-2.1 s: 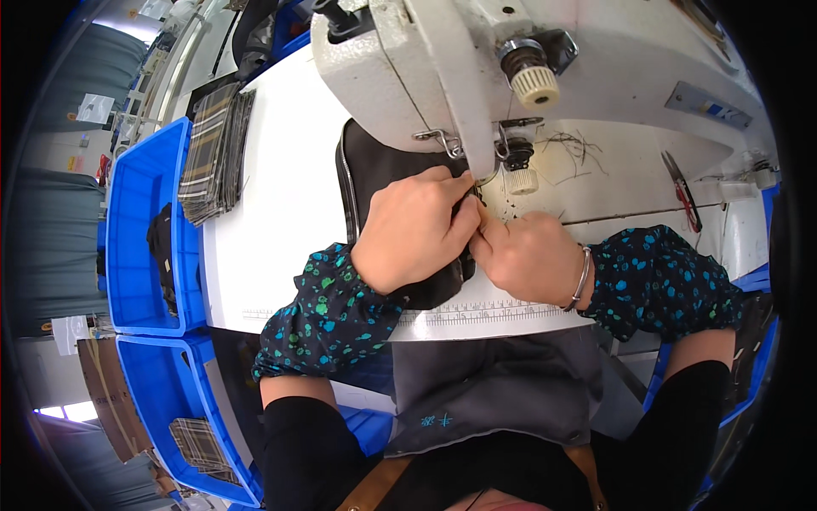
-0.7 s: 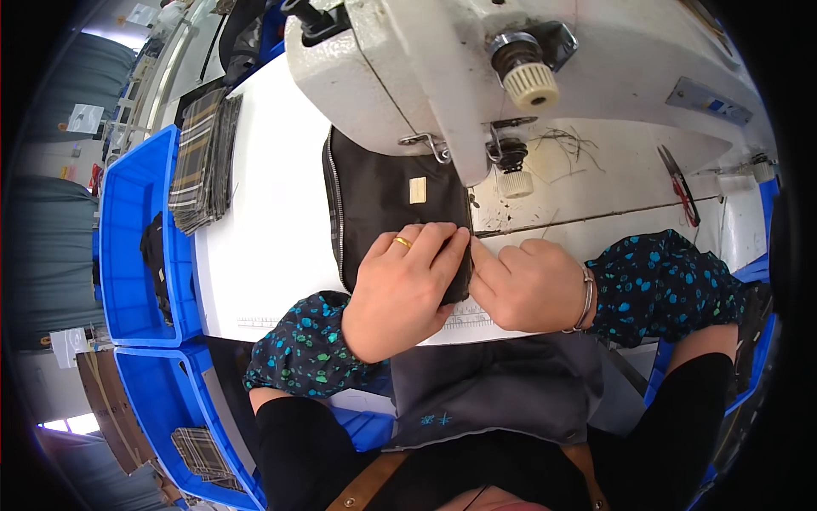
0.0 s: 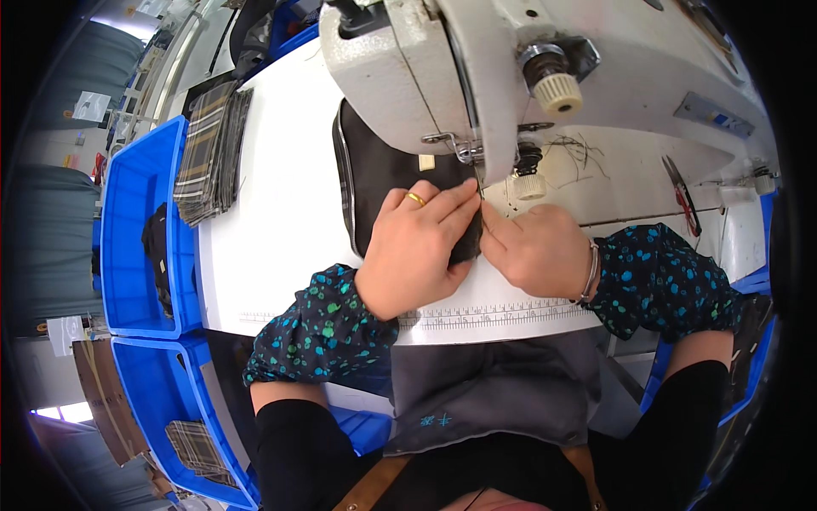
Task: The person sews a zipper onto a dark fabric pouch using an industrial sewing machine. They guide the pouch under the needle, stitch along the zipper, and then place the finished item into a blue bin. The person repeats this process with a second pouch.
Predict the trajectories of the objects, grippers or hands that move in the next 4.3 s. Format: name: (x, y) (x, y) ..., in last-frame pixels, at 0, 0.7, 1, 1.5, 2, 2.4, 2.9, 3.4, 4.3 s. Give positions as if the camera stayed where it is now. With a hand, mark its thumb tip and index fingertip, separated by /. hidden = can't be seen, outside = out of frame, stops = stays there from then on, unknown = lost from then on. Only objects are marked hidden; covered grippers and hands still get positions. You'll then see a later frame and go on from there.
dark zippered pouch with metal tag: (389, 172) (403, 176) (403, 179) (378, 153) (392, 160) (367, 204) (694, 349) (714, 327) hidden
left hand: (453, 257)/(471, 199) (441, 239)/(463, 217) (447, 247)/(468, 222) (447, 209)/(460, 181) (414, 174)/(436, 162) (408, 249)/(439, 217) (480, 342)/(487, 338) (463, 303)/(467, 293) (169, 250)/(161, 259)
right hand: (495, 249)/(495, 233) (494, 243)/(494, 239) (492, 251)/(493, 247) (498, 216)/(501, 212) (488, 214)/(490, 211) (429, 214)/(437, 203) (702, 380)/(721, 346) (745, 339)/(750, 325) (645, 285)/(648, 280)

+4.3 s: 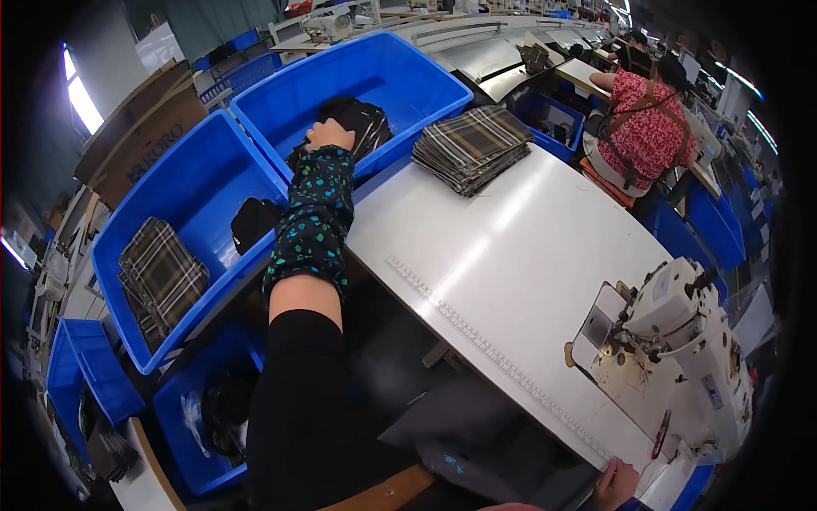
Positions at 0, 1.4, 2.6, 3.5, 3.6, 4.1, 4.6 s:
stack of dark zippered fabric pieces: (350, 132) (346, 116) (355, 159) (325, 148) (327, 148) (345, 161) (322, 165)
left hand: (352, 135)/(334, 129) (319, 109)/(299, 106) (331, 135)/(308, 121) (361, 141)/(348, 123) (366, 145)/(350, 131) (361, 116)/(336, 125) (466, 160)/(455, 154)
right hand: (612, 463)/(611, 465) (603, 442)/(611, 431) (606, 444)/(613, 431) (603, 447)/(611, 432) stops

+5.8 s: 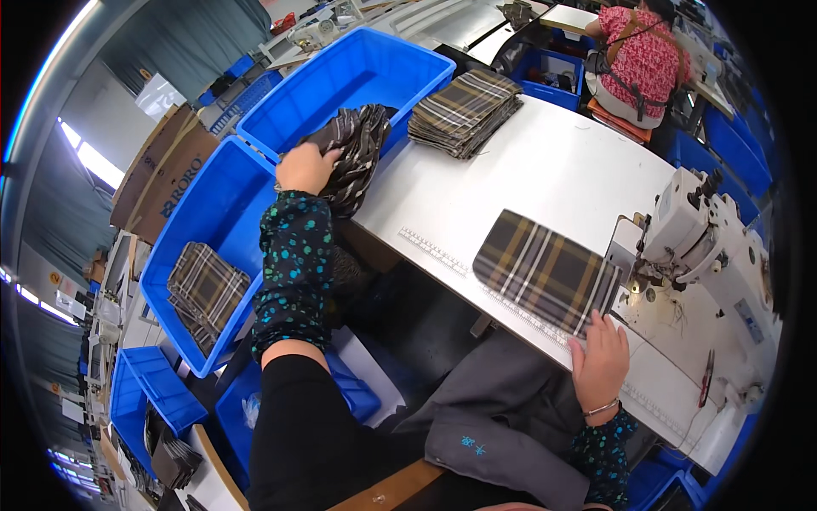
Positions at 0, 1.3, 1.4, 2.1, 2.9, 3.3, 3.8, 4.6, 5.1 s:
plaid fabric panel: (546, 272) (584, 293) (584, 293) (584, 293) (554, 335) (557, 335) (556, 336) (566, 338) (564, 330)
dark fabric piece with zipper: hidden (526, 397) (520, 395) (565, 376) (559, 293) (561, 296) (562, 297) (562, 291) (560, 271)
left hand: (340, 148)/(321, 154) (465, 335)/(478, 372) (481, 352)/(489, 382) (466, 354)/(479, 337) (590, 290)/(573, 265) (598, 293)/(595, 275) (601, 288)/(600, 273) (605, 277)/(598, 267) (609, 271)/(609, 264)
right hand: (569, 345)/(586, 326) (561, 434)/(579, 410) (550, 434)/(568, 409) (613, 418)/(628, 386) (583, 359)/(589, 341) (580, 362)/(589, 342) (593, 343)/(601, 327) (597, 340)/(604, 331) (605, 330)/(611, 320)

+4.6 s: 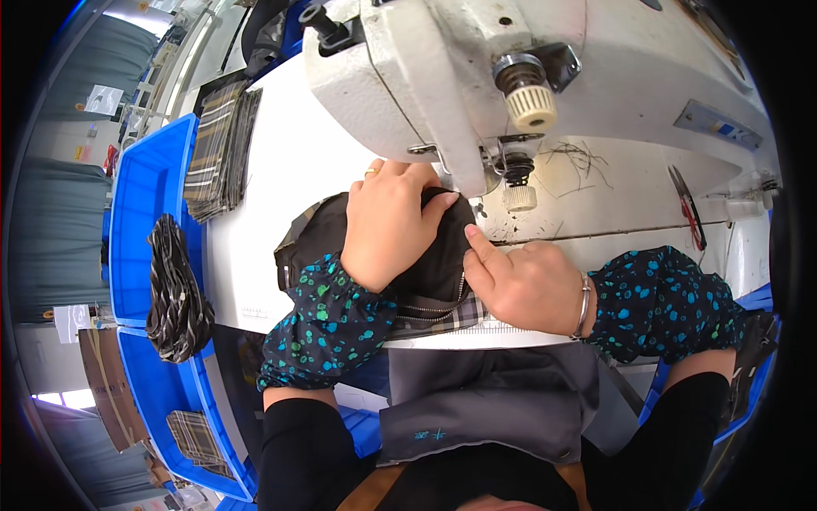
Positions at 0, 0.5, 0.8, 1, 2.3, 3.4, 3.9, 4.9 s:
plaid fabric panel: (428, 319) (430, 301) (433, 291) (432, 289) (330, 271) (332, 241) (322, 234) hidden
dark fabric piece with zipper: (396, 262) (384, 237) (385, 228) (385, 229) (374, 213) (356, 187) (354, 188) (349, 210)
left hand: (446, 196)/(429, 191) (451, 179)/(447, 171) (456, 166)/(443, 152) (452, 171)/(452, 156) (455, 253)/(471, 237) (457, 211)/(468, 196) (434, 235)/(457, 206) (456, 212)/(464, 190)
right hand: (487, 277)/(488, 261) (491, 256)/(490, 240) (493, 246)/(490, 228) (493, 241)/(487, 224) (496, 294)/(484, 261) (490, 263)/(481, 232) (485, 253)/(479, 229) (489, 235)/(488, 222)

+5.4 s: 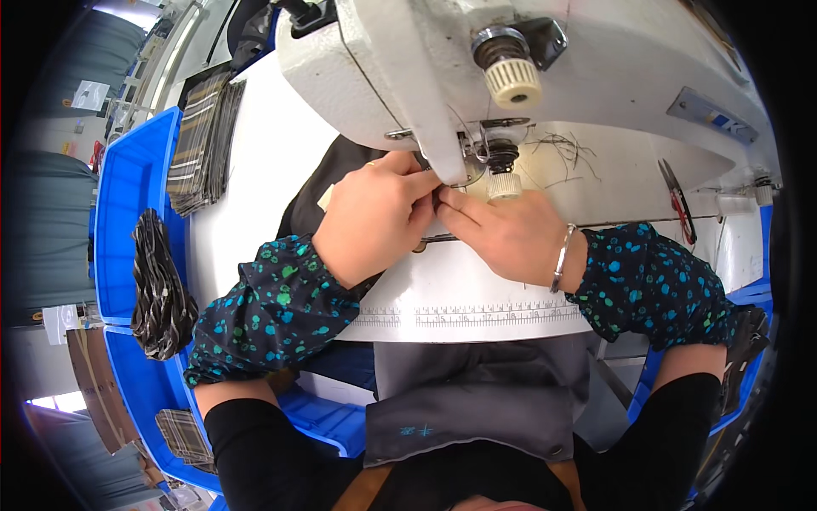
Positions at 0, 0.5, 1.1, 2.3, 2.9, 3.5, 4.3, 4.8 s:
plaid fabric panel: hidden (380, 292) (406, 309) (428, 308) (440, 285) (432, 295) (435, 245) (401, 225)
dark fabric piece with zipper: (329, 198) (337, 199) (379, 269) (377, 243) (376, 237) (377, 229) (377, 206) (351, 169)
left hand: (426, 200)/(435, 177) (432, 201)/(440, 186) (439, 195)/(444, 168) (437, 216)/(447, 197) (436, 203)/(449, 181) (441, 247)/(453, 227) (428, 202)/(428, 182) (318, 118)/(296, 124)
right hand: (467, 231)/(461, 218) (473, 230)/(451, 213) (477, 219)/(470, 211) (470, 276)/(468, 258) (480, 246)/(476, 228) (477, 295)/(477, 271) (464, 253)/(459, 222) (471, 257)/(478, 251)

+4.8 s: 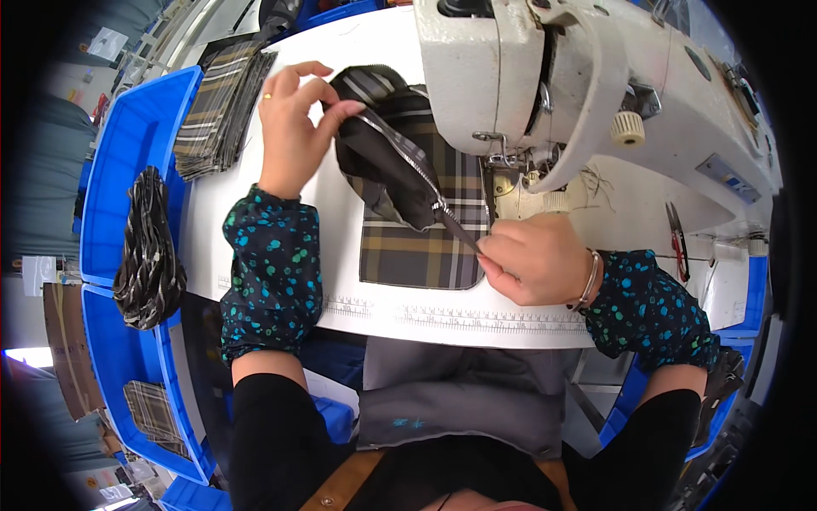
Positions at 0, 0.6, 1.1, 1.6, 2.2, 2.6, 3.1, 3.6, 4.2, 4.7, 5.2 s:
plaid fabric panel: (424, 224) (435, 211) (448, 207) (445, 205) (438, 181) (434, 174) (430, 166) hidden hidden (371, 138) (375, 144)
dark fabric piece with zipper: (387, 160) (403, 155) (403, 162) (398, 172) (387, 158) (371, 145) (384, 152) (387, 152) (359, 156) (347, 174) (344, 191)
left hand: (359, 102)/(336, 103) (459, 235)/(480, 219) (436, 243)/(467, 240) (447, 269)/(458, 263) (458, 235)/(469, 233) (451, 210)/(468, 202) (455, 229)/(475, 211) (443, 221)/(475, 208) (461, 205)/(470, 193) (450, 231)/(468, 192) (454, 230)/(468, 197)
right hand: (488, 265)/(495, 260) (503, 261)/(512, 261) (504, 258)/(513, 259) (487, 309)/(483, 284) (490, 276)/(485, 247) (491, 253)/(485, 225) (489, 267)/(481, 242) (490, 265)/(483, 239) (492, 232)/(497, 224) (493, 246)/(483, 230) (492, 239)/(493, 229)

